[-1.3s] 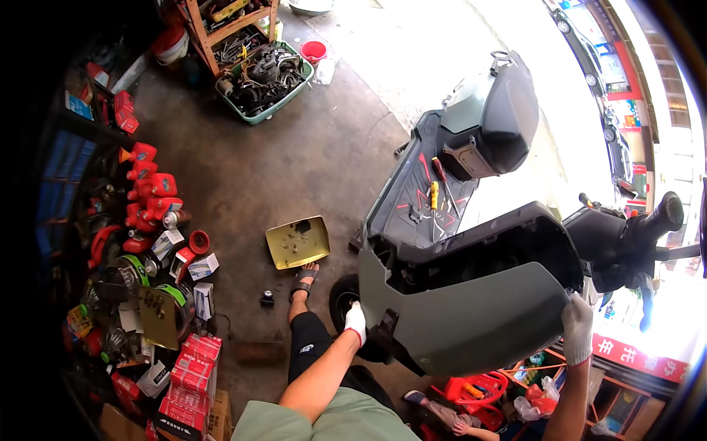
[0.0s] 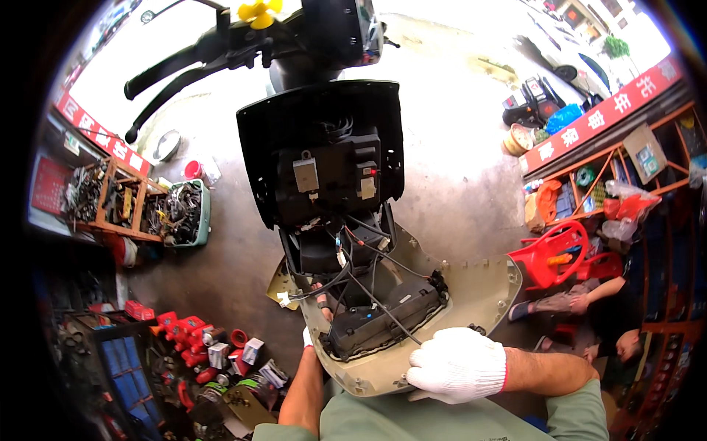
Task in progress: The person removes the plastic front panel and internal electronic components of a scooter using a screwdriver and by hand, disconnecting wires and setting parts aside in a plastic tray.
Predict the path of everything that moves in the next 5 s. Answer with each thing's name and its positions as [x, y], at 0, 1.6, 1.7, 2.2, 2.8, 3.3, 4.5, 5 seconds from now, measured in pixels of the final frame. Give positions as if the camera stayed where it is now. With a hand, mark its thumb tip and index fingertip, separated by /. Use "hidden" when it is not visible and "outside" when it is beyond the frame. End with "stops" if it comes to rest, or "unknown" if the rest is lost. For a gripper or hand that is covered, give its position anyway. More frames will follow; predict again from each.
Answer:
black wiring harness with connectors: [353, 248] [340, 238] [338, 238] [335, 241] [337, 241] [332, 249] [321, 249] [315, 252]
left hand: [312, 311]/[320, 310] [336, 249]/[337, 258] [335, 249]/[332, 257] [338, 250]/[341, 258] [341, 263]/[337, 258] [343, 267]/[335, 266] [331, 255]/[333, 254] [326, 258]/[332, 256]
right hand: [419, 395]/[424, 378] [392, 389]/[402, 368] [395, 387]/[400, 366] [395, 231]/[397, 230] [361, 243]/[360, 245] [355, 249]/[355, 250] [340, 239]/[334, 234] [332, 250]/[327, 245]

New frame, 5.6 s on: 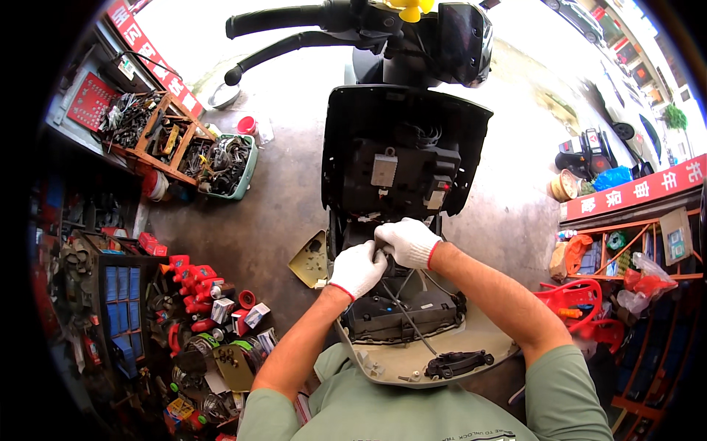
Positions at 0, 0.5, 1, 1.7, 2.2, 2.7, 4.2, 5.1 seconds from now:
black wiring harness with connectors: [380, 249] [380, 246] [395, 239] [399, 238] [402, 237] [421, 234] [393, 237] [396, 237]
left hand: [380, 253]/[374, 254] [370, 259]/[372, 261] [363, 265]/[369, 263] [366, 258]/[374, 255] [360, 245]/[366, 242] [412, 226]/[418, 224] [359, 261]/[359, 255] [386, 231]/[386, 239]
right hand: [387, 248]/[386, 242] [394, 237]/[391, 231] [430, 244]/[419, 241] [424, 252]/[421, 254] [422, 244]/[422, 248] [424, 247]/[426, 244] [422, 254]/[419, 251] [415, 253]/[406, 253]

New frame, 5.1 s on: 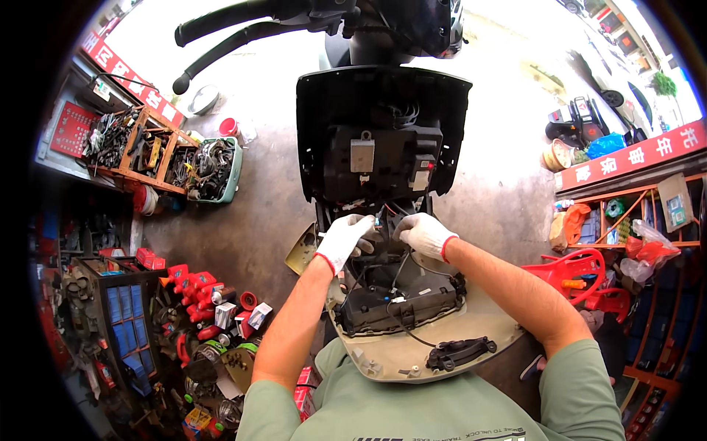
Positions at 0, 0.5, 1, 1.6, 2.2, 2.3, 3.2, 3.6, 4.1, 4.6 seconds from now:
black wiring harness with connectors: [384, 223] [386, 216] [382, 218] [370, 223] [387, 217] [387, 217] [413, 239] [401, 249] [389, 253] [387, 250]
left hand: [372, 218]/[374, 226] [357, 215]/[360, 225] [363, 225]/[367, 227] [369, 231]/[371, 235] [340, 236]/[346, 243] [339, 239]/[345, 246] [419, 253]/[417, 252] [405, 256]/[403, 261] [391, 258]/[390, 266] [388, 256]/[391, 258]
right hand: [406, 237]/[397, 238] [431, 212]/[420, 208] [406, 220]/[398, 217] [371, 214]/[373, 226] [419, 206]/[423, 209] [434, 216]/[435, 215] [414, 228]/[414, 232] [412, 250]/[406, 242] [398, 258]/[398, 250] [393, 256]/[393, 248]

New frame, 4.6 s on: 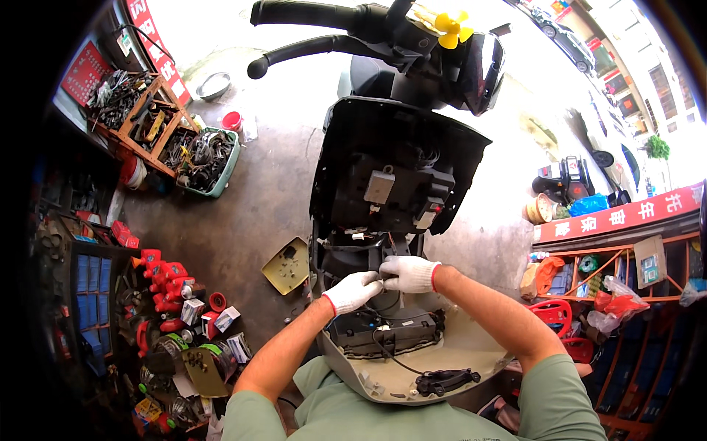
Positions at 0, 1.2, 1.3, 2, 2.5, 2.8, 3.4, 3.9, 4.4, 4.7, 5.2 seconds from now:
gray-green plastic scooter front panel: [405, 342] [405, 342] [405, 342] [405, 342] [405, 342] [405, 342] [409, 342] [405, 340] [400, 356] [392, 361] [377, 346]
black wiring harness with connectors: [383, 280] [378, 279] [379, 279] [381, 280] [382, 279] [384, 280] [380, 240] stops
left hand: [381, 285]/[383, 288] [377, 280]/[383, 287] [376, 280]/[382, 288] [378, 281]/[380, 292] [378, 282]/[381, 293] [378, 281]/[380, 293] [345, 282]/[351, 284] [304, 304]/[316, 306] [323, 313]/[337, 306] [339, 314]/[354, 307] [351, 323]/[366, 316]
right hand: [386, 286]/[386, 278] [380, 288]/[387, 275] [380, 288]/[387, 276] [382, 287]/[387, 277] [386, 286]/[390, 277] [386, 284]/[388, 275] [444, 384]/[431, 366] [450, 400]/[440, 377] [458, 396]/[448, 376] [454, 394]/[442, 371] [438, 374]/[429, 341]

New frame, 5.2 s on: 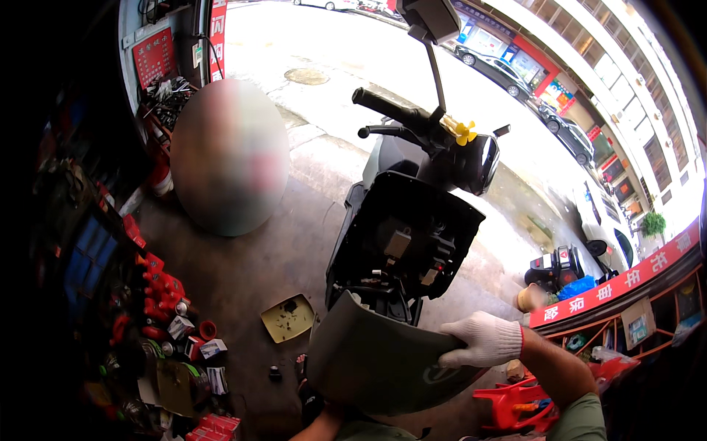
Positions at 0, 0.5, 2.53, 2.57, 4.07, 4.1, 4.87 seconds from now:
right hand: [444, 364]/[435, 342] [457, 358]/[446, 323] outside outside outside outside unknown

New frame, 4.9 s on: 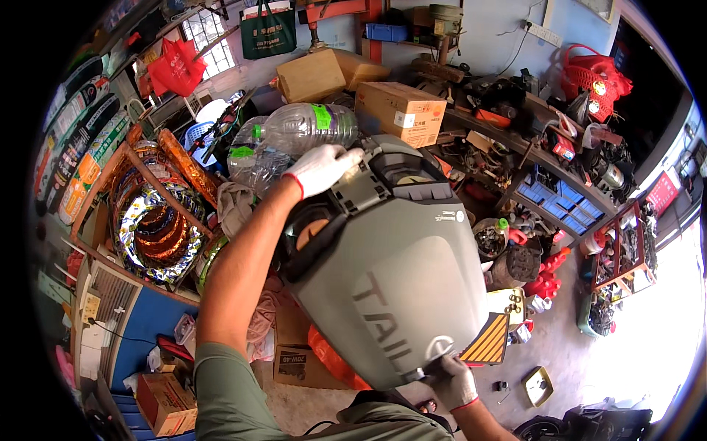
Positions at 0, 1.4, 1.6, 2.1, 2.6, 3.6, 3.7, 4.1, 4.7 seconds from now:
gray-green plastic scooter front panel: [384, 265] [364, 276] [371, 273] [420, 257] hidden hidden hidden hidden hidden
left hand: [361, 155]/[343, 171] [352, 178]/[346, 171] [324, 177]/[321, 173] [423, 175]/[413, 161] [506, 392]/[502, 388] [538, 437]/[533, 434] [543, 436]/[538, 434] [580, 433]/[579, 429] [624, 440]/[632, 429]
right hand: [445, 356]/[436, 346] [387, 363]/[379, 362] [390, 361]/[383, 359] [438, 387]/[432, 382] outside outside outside outside outside

